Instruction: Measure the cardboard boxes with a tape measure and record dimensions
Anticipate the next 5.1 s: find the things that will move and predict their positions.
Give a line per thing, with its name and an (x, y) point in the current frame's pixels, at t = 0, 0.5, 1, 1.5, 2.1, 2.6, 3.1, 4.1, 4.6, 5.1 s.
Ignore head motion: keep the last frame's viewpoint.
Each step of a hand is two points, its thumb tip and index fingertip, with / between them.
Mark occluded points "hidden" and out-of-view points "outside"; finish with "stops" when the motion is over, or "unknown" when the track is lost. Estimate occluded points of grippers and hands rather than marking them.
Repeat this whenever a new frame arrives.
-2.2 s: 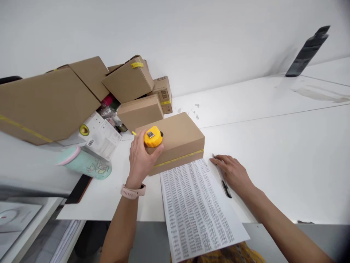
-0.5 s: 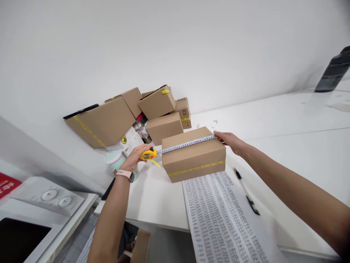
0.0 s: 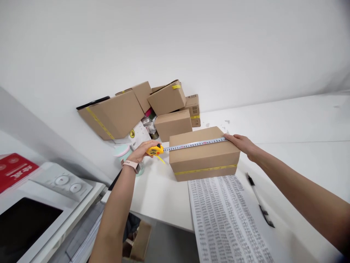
yellow tape measure: (156, 150) (156, 151) (165, 159) (231, 194) (232, 197) (234, 199) (218, 197) (180, 169) (220, 190) (227, 195)
cardboard box with yellow tape: (204, 153) (204, 153) (204, 153) (204, 153) (204, 153) (204, 153) (204, 153) (206, 146) stops
left hand: (159, 143)/(162, 145) (158, 144)/(161, 146) (171, 155)/(174, 152) (229, 178)/(231, 178) (225, 172)/(233, 176) (227, 170)/(235, 174) (216, 175)/(222, 175) (180, 153)/(186, 151) (216, 162)/(226, 172) (221, 164)/(233, 172)
right hand: (223, 135)/(227, 142) (223, 135)/(228, 142) (233, 122)/(235, 126) (194, 124)/(199, 125) (195, 130)/(200, 131) (194, 130)/(199, 131) (197, 117)/(202, 123) (217, 127)/(218, 119) (197, 121)/(199, 128) (198, 126)/(201, 130)

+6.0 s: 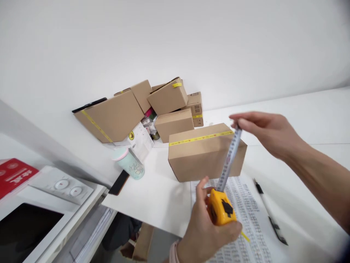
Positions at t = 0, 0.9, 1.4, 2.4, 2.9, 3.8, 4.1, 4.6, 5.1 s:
yellow tape measure: (221, 209) (158, 161) (158, 170) (194, 149) (190, 150) stops
cardboard box with yellow tape: (205, 153) (202, 150) (206, 162) (207, 159) stops
black and clear pen: (270, 211) (270, 211) (270, 211) (338, 236) (306, 218) (288, 206) stops
left hand: (242, 231)/(211, 182) (160, 155)/(160, 152) (161, 167)/(157, 160) (204, 154)/(200, 136) (258, 241)/(258, 224) (249, 222)/(252, 218) stops
right hand: (237, 122)/(230, 121) (239, 144)/(226, 138) (247, 186)/(244, 168) (306, 216)/(290, 204) (258, 203)/(260, 211) (256, 202)/(271, 216) stops

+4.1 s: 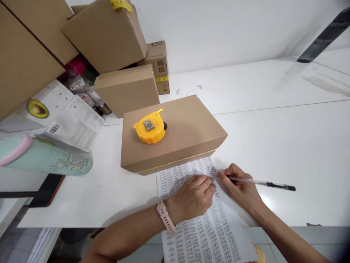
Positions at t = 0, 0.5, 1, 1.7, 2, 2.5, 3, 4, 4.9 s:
black and clear pen: (256, 182) (258, 181) (258, 181) (259, 181) (258, 181) (258, 182) (259, 181) (260, 180) (238, 191)
right hand: (218, 172)/(229, 180) (220, 172)/(230, 180) (220, 172)/(230, 180) (220, 172)/(231, 180) (220, 172)/(231, 180) (221, 171)/(232, 180) (221, 170)/(232, 179) (222, 170)/(233, 179) (229, 171)/(219, 163)

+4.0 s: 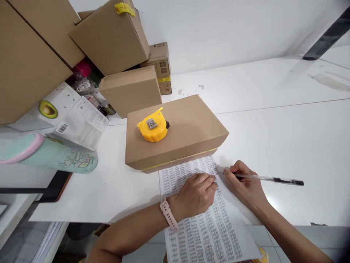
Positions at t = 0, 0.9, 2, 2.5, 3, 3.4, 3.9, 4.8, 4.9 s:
yellow tape measure: (153, 127) (153, 127) (167, 143) (180, 168) (93, 137) (96, 143) (114, 136) stops
black and clear pen: (262, 178) (238, 187) (228, 189) stops
left hand: (214, 191)/(217, 186) (213, 187)/(220, 184) (202, 166)/(165, 125) (206, 208)/(177, 154) (79, 130)/(91, 133) (83, 135)/(94, 139) (100, 129)/(111, 133) stops
right hand: (224, 169)/(235, 178) (231, 170)/(221, 162) (269, 178)/(262, 168) (251, 171)/(222, 190) (227, 91)/(228, 107) (206, 103)/(209, 117) (203, 106)/(206, 118) (202, 110)/(205, 112) (204, 111)/(203, 113)

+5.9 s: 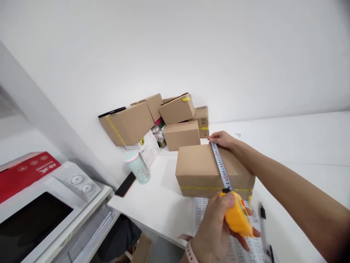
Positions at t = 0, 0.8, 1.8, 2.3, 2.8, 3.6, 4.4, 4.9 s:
yellow tape measure: (237, 213) (242, 222) (168, 167) (192, 212) (208, 244) (219, 248) (228, 247) (154, 190)
cardboard box with yellow tape: (214, 171) (214, 171) (221, 163) (203, 174) stops
left hand: (230, 195)/(242, 203) (229, 204)/(242, 207) (164, 161)/(170, 157) (182, 196)/(193, 194) (199, 218)/(214, 226) (212, 233)/(222, 234) outside/(214, 214) (151, 184)/(153, 180)
right hand: (208, 142)/(209, 142) (208, 142)/(212, 145) (249, 147)/(244, 140) (233, 151)/(227, 147) (201, 144)/(205, 150) (202, 147)/(205, 150) (244, 197)/(238, 199) (245, 165)/(229, 165)

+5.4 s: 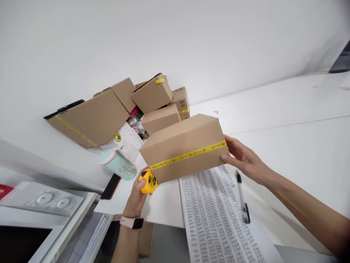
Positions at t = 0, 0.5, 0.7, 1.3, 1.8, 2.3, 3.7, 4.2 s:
yellow tape measure: (148, 182) (148, 160) (175, 146) (188, 136) (188, 128) stops
cardboard box with yellow tape: (185, 148) (201, 139) stops
black and clear pen: (243, 197) (243, 197) (246, 195) (291, 199) (273, 181) (265, 160) (255, 157) (256, 158)
printed paper sheet: (219, 217) (219, 217) (219, 217) (219, 217) (220, 200) (220, 199) (223, 200) (223, 200)
left hand: (147, 178)/(149, 169) (158, 162)/(145, 149) (180, 151)/(170, 131) (196, 144)/(191, 130) (233, 244)/(228, 197) (228, 190)/(231, 178) (235, 187)/(237, 175) (235, 187)/(237, 175)
right hand: (223, 154)/(217, 134) (232, 176)/(243, 179) (237, 187)/(242, 189) (274, 189)/(274, 195) (245, 176)/(245, 178) (238, 162)/(242, 169) stops

